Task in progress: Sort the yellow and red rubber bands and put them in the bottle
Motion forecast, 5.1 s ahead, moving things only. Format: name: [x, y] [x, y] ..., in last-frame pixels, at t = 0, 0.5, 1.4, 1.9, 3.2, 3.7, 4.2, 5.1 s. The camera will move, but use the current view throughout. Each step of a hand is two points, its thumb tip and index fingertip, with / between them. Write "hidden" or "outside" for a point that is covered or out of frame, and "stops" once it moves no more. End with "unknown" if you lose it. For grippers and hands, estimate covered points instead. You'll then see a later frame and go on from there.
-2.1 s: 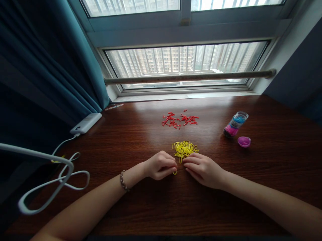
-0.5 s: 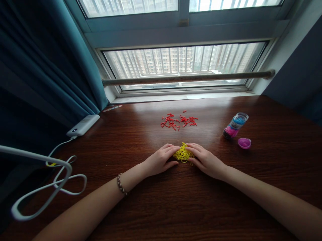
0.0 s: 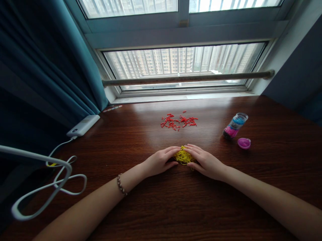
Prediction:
clear plastic bottle: [235, 126] [235, 126] [231, 129] [227, 132] stops
small bunch of yellow rubber bands: hidden hidden hidden hidden hidden hidden [193, 157] [198, 151]
left hand: [177, 164]/[183, 151] [177, 163]/[182, 151] [177, 162]/[182, 151] [177, 162]/[182, 153] [176, 160]/[178, 159] [176, 160]/[178, 158] stops
right hand: [189, 165]/[183, 150] [195, 154]/[188, 149] [225, 127]/[241, 113] [220, 132]/[233, 117] [197, 160]/[195, 162] [197, 157]/[195, 150] [195, 160]/[194, 158] [201, 152]/[201, 150]

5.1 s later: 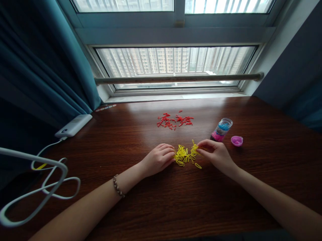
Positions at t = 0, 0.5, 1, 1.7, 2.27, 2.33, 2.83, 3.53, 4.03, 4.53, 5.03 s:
small bunch of yellow rubber bands: [194, 149] [227, 114] [222, 119] [223, 119] [222, 120] [221, 120] [223, 123] stops
right hand: [197, 150]/[197, 148] [231, 114]/[231, 112] [228, 120]/[225, 120] [228, 117]/[225, 118] [224, 119]/[223, 118] [224, 119]/[223, 120] [224, 117]/[222, 116] [228, 120]/[223, 122] [255, 109]/[248, 111] unknown

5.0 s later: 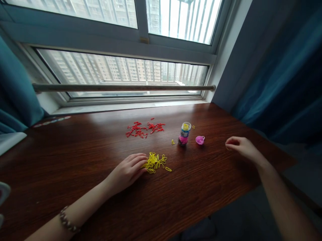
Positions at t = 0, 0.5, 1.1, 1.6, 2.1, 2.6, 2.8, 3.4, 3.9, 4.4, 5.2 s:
small bunch of yellow rubber bands: hidden hidden hidden hidden hidden [141, 162] [140, 161] [140, 161] [146, 149] [187, 123] hidden
left hand: [144, 169]/[149, 162] [144, 169]/[149, 164] [144, 170]/[149, 165] [142, 170]/[146, 165] [139, 172]/[139, 169] [139, 164]/[138, 165] [137, 162]/[137, 164] [139, 163]/[139, 164] [146, 150]/[146, 149] [187, 122]/[187, 123] [191, 134]/[188, 135]
right hand: [227, 146]/[226, 145] [194, 128]/[193, 127] [174, 149]/[171, 150] [171, 142]/[169, 143] [164, 159]/[161, 160] [164, 163]/[163, 164] [165, 163]/[164, 165] [166, 158]/[165, 161] [167, 158]/[162, 161] [166, 159]/[165, 162] [168, 159]/[165, 162]

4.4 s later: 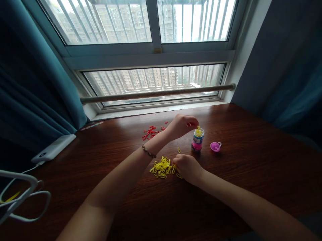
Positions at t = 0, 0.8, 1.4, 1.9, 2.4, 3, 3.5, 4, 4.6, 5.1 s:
small bunch of yellow rubber bands: [175, 167] hidden hidden [177, 153] [177, 153] [203, 127] [199, 132] [200, 134] hidden hidden
left hand: [198, 127]/[199, 128] [203, 141]/[200, 141] [203, 138]/[206, 132] [172, 148]/[176, 146] [155, 158]/[159, 157] [155, 159]/[158, 159] [156, 160]/[159, 160] [156, 161]/[159, 161] [156, 159]/[159, 160] [154, 177]/[155, 166]
right hand: [178, 165]/[177, 168] [180, 165]/[177, 167] [180, 165]/[177, 168] [181, 152]/[179, 153] [180, 152]/[178, 153] [205, 127]/[203, 125] [200, 129]/[198, 131] [201, 129]/[201, 131] [192, 138]/[191, 139] [176, 166]/[178, 168]

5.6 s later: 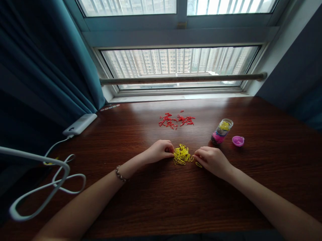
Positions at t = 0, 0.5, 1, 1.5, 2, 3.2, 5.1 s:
small bunch of yellow rubber bands: hidden hidden [197, 159] [199, 158] [230, 121] [225, 123] hidden
left hand: [175, 155]/[173, 155] [176, 152]/[174, 152] [177, 150]/[176, 150] [178, 151]/[176, 151] [178, 151]/[176, 151] [179, 153]/[177, 153] [223, 118]/[230, 117]
right hand: [196, 156]/[196, 159] [196, 156]/[197, 158] [197, 164]/[198, 160] [200, 156]/[201, 159] [230, 121]/[231, 122] [226, 118]/[226, 122] [225, 130]/[231, 116]

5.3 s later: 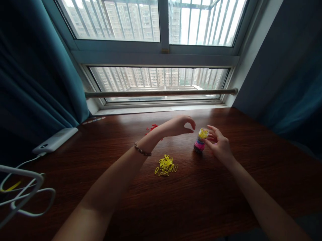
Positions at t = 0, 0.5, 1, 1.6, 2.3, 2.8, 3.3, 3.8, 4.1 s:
small bunch of yellow rubber bands: hidden hidden [165, 163] [169, 155] [200, 131] [202, 134] stops
left hand: [193, 132]/[195, 131] [159, 156]/[159, 158] [159, 159]/[159, 160] [159, 157]/[159, 159] [159, 156]/[159, 159] [159, 156]/[159, 159] [159, 156]/[159, 159] [159, 156]/[159, 159] [161, 162]/[161, 159]
right hand: [203, 139]/[208, 126] [200, 144]/[206, 130] [166, 166]/[168, 163] [173, 155]/[170, 156] [203, 130]/[203, 129] [203, 132]/[204, 127] [203, 134]/[202, 131] [203, 131]/[202, 127] [194, 130]/[195, 128]

